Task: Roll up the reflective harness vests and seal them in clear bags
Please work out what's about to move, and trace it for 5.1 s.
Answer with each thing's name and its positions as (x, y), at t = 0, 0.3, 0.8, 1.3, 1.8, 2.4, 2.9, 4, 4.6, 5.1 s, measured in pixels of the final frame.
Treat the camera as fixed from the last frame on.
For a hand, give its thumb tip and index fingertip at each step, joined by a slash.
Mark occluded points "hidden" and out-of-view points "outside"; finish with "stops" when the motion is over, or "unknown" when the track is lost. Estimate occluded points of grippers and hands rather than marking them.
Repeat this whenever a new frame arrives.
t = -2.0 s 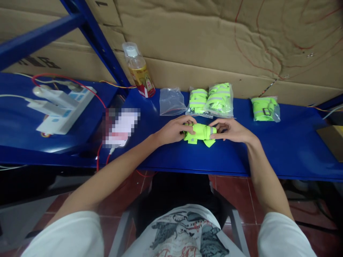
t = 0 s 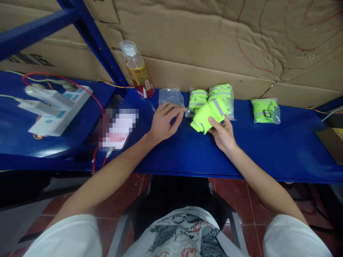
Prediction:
neon yellow reflective harness vest: (209, 115) (198, 124) (190, 132) (197, 130) (198, 129) (198, 125) (199, 122) stops
clear zip bag: (171, 99) (172, 101) (183, 98) (191, 93) (194, 91) (195, 91) (212, 111) (198, 105) stops
left hand: (183, 117)/(188, 111) (170, 112)/(172, 108) (181, 118)/(185, 110) (183, 121)/(195, 114) (189, 129)/(197, 118) (194, 122)/(186, 108) (197, 128)/(185, 128) (197, 134)/(195, 111) (194, 125)/(192, 112) (191, 119)/(193, 112)
right hand: (210, 116)/(212, 105) (198, 129)/(201, 115) (192, 138)/(192, 125) (196, 131)/(197, 125) (198, 132)/(202, 125) (199, 128)/(208, 109) (199, 129)/(211, 112) (211, 124)/(206, 111) (201, 129)/(202, 112) (201, 130)/(204, 112)

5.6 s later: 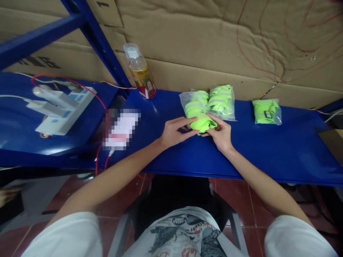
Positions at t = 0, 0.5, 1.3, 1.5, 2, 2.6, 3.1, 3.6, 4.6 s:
neon yellow reflective harness vest: (200, 121) (198, 118) (197, 118) (196, 117) (197, 116) (193, 116) (187, 115) (188, 116) (187, 112)
clear zip bag: (195, 107) (196, 106) (196, 111) (195, 112) (195, 114) (193, 114) (188, 114) (188, 115) (187, 112)
left hand: (199, 134)/(199, 119) (192, 124)/(193, 111) (193, 125)/(192, 119) (190, 123)/(188, 123) (195, 129)/(195, 124) (192, 127)/(192, 120) (190, 128)/(196, 116) (195, 129)/(198, 121) (186, 126)/(196, 121)
right hand: (202, 127)/(205, 113) (208, 121)/(205, 110) (205, 125)/(205, 116) (201, 132)/(203, 114) (203, 126)/(205, 114) (199, 129)/(199, 116) (200, 126)/(199, 122) (202, 127)/(205, 127) (200, 131)/(196, 116)

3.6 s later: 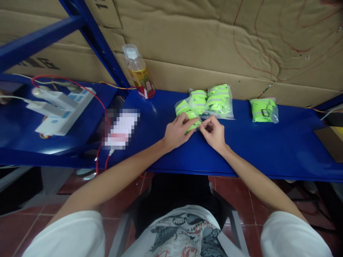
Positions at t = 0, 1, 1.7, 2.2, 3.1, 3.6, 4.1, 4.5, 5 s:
neon yellow reflective harness vest: (187, 115) (185, 111) (183, 106) (186, 90) (196, 122) (195, 125) stops
clear zip bag: (187, 114) (185, 111) (183, 106) (187, 90) (197, 123) (195, 123) stops
left hand: (194, 128)/(197, 120) (185, 125)/(195, 120) (186, 122)/(194, 121) (187, 114)/(201, 112) (192, 109)/(193, 108) (195, 108)/(190, 110) (190, 102)/(190, 108) (190, 105)/(190, 107) (189, 104)/(187, 106)
right hand: (200, 126)/(203, 126) (199, 130)/(195, 115) (197, 127)/(190, 114) (197, 124)/(196, 102) (204, 118)/(206, 107) (208, 110)/(207, 121) (207, 112)/(206, 111) (207, 112)/(205, 112) (210, 108)/(210, 110)

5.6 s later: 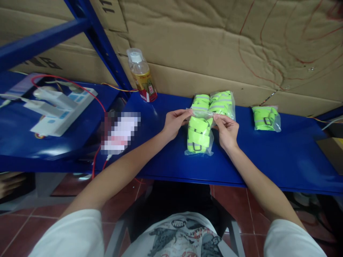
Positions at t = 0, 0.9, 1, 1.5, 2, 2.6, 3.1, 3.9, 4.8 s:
neon yellow reflective harness vest: (199, 134) (199, 137) (199, 137) (200, 137) (201, 136) (206, 144) (210, 143) (209, 147) (208, 150)
clear zip bag: (199, 133) (200, 134) (200, 135) (200, 135) (201, 135) (207, 142) (209, 141) (209, 144) (207, 147)
left hand: (194, 109)/(192, 113) (198, 114)/(196, 116) (197, 114)/(196, 116) (198, 115)/(195, 115) (198, 114)/(195, 115) (202, 121)/(199, 124) (204, 125)/(199, 127) (204, 126)/(199, 131) (206, 125)/(196, 132)
right hand: (214, 116)/(214, 116) (209, 118)/(208, 117) (209, 118)/(209, 117) (211, 117)/(210, 117) (211, 115)/(209, 118) (209, 120)/(208, 121) (210, 118)/(209, 120) (206, 122)/(207, 124) (205, 124)/(204, 128)

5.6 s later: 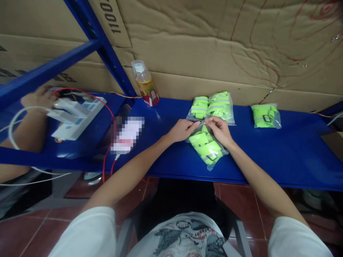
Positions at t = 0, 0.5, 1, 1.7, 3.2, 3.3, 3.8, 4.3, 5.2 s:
neon yellow reflective harness vest: (206, 146) (206, 141) (211, 140) (211, 143) (205, 145) (204, 144) (203, 146) (199, 144) (192, 147)
clear zip bag: (206, 143) (205, 139) (210, 138) (210, 141) (204, 142) (204, 143) (202, 144) (198, 142) (191, 145)
left hand: (200, 123)/(187, 133) (197, 119)/(191, 129) (201, 125)/(189, 130) (202, 127)/(199, 130) (202, 125)/(197, 129) (201, 124)/(196, 128) (201, 123)/(191, 129) (199, 119)/(190, 127) (198, 117)/(194, 123)
right hand: (204, 120)/(206, 126) (206, 119)/(207, 122) (210, 116)/(209, 118) (206, 120)/(206, 122) (203, 120)/(202, 125) (204, 120)/(203, 126) (203, 121)/(203, 127) (202, 124)/(200, 128) (198, 136)/(195, 133)

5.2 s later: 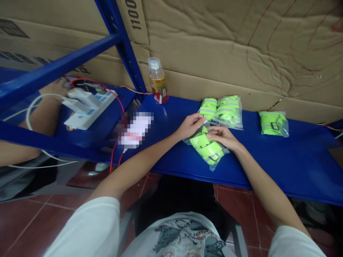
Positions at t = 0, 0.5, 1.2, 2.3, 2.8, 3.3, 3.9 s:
neon yellow reflective harness vest: (207, 146) (213, 135) (188, 105) (190, 102) stops
clear zip bag: (206, 145) (213, 132) (187, 105) (189, 102) stops
neon yellow vest in clear bag: (273, 124) (273, 124) (273, 124) hidden (212, 111) (224, 109) (212, 106)
left hand: (208, 119)/(203, 124) (204, 115)/(200, 125) (209, 133)/(201, 139) (210, 127)/(204, 133) (196, 104)/(192, 108) (202, 110)/(203, 111) (205, 125)/(206, 127)
right hand: (206, 137)/(203, 133) (223, 123)/(221, 124) (198, 112)/(193, 113) unknown

